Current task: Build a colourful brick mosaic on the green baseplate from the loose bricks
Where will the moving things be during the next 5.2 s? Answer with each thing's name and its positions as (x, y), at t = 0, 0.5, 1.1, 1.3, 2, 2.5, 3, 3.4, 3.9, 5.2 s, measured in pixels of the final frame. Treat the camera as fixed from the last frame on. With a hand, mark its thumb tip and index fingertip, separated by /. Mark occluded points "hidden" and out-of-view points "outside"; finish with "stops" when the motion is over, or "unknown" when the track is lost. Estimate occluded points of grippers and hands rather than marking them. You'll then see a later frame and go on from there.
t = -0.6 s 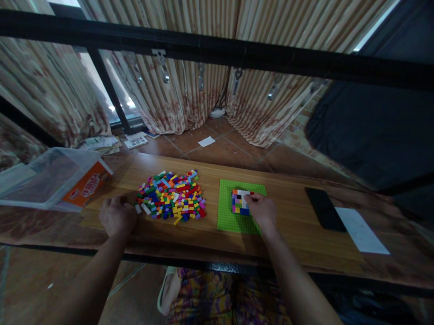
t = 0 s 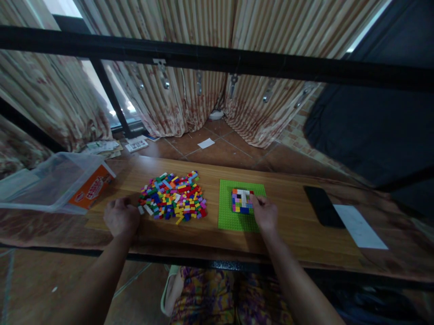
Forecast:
long white brick: (149, 209) (149, 209) (149, 209) (148, 208) (148, 201) (230, 212) (245, 203) (244, 203) (245, 203) (243, 206)
right hand: (251, 195)/(249, 202) (223, 228)/(221, 231) (154, 219)/(152, 220) (149, 211)/(148, 211) (153, 204)/(153, 205) (236, 216)/(231, 212) (251, 204)/(246, 204) (249, 203)/(245, 205) (250, 203)/(245, 206) (223, 234)/(214, 231)

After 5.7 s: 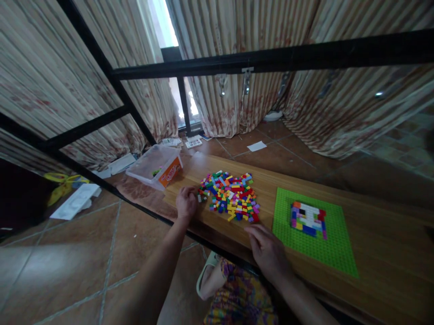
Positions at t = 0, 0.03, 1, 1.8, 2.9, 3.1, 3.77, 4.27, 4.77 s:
long pale blue brick: hidden hidden (220, 179) (243, 209) (309, 220) (311, 221) (309, 221) stops
left hand: (190, 194)/(195, 190) (191, 194)/(196, 191) (201, 203)/(202, 194) (204, 202)/(202, 194) (297, 218)/(301, 213) (303, 218)/(307, 216) (300, 215)/(304, 215) (301, 215)/(301, 214) (299, 216)/(300, 214)
right hand: (252, 235)/(242, 231) (251, 234)/(241, 230) (220, 179)/(222, 180) (246, 212)/(243, 210) (320, 226)/(310, 222) (320, 225)/(313, 222) (320, 220)/(314, 219) stops

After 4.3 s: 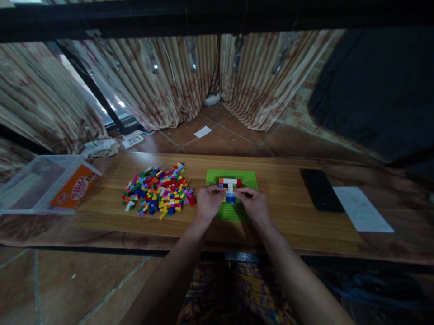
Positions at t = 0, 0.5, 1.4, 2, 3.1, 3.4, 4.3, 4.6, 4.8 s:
right hand: (235, 191)/(234, 191) (235, 192)/(234, 192) (234, 194)/(235, 192) (234, 193)/(234, 193) (233, 193)/(234, 192) (234, 192)/(234, 191) (234, 192)/(234, 192) (258, 188)/(251, 188) (261, 189)/(253, 189)

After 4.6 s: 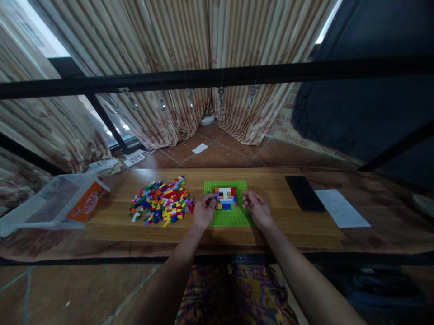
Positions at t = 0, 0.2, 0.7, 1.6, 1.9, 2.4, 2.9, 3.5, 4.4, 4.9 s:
red brick: (191, 209) (191, 209) (191, 209) (191, 209) (191, 209) (192, 211) (207, 218) (226, 206) stops
left hand: (215, 201)/(217, 197) (221, 207)/(222, 199) (223, 204)/(223, 201) (206, 224)/(209, 213) (173, 234)/(177, 227) (166, 229)/(168, 224) (167, 228)/(167, 223) (205, 220)/(210, 213) (220, 218)/(226, 206) (220, 218)/(226, 206)
right hand: (248, 193)/(243, 194) (251, 194)/(245, 196) (242, 198)/(238, 202) (239, 201)/(238, 202) (241, 203)/(241, 201) (189, 214)/(189, 207) (207, 218)/(203, 215) (227, 207)/(223, 206) (233, 203)/(237, 196) (228, 204)/(231, 198)

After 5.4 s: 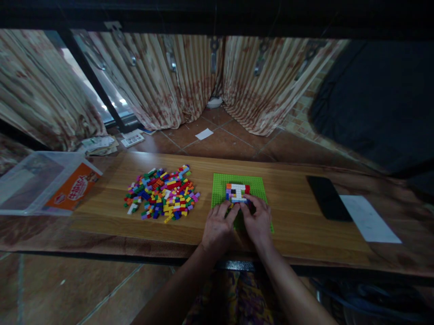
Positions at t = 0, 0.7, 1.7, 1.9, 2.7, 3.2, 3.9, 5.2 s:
right hand: (243, 203)/(243, 196) (255, 199)/(249, 195) (251, 203)/(248, 198) (253, 206)/(248, 204) (248, 209)/(243, 205) (248, 208)/(244, 205) (244, 200)/(249, 200) (248, 206)/(244, 205)

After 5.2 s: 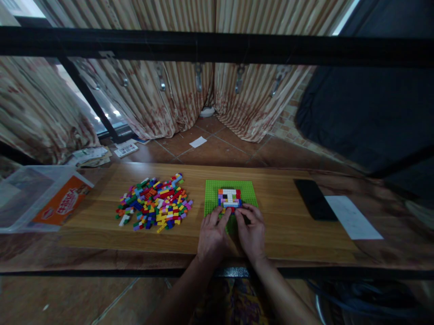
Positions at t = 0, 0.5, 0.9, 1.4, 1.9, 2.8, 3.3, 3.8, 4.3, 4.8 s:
right hand: (239, 212)/(235, 211) (238, 214)/(233, 211) (237, 213)/(234, 210) (237, 213)/(234, 211) (238, 213)/(235, 212) (234, 205)/(238, 206) (244, 206)/(239, 207) (238, 211)/(239, 207) (237, 213)/(239, 207) (228, 212)/(233, 207)

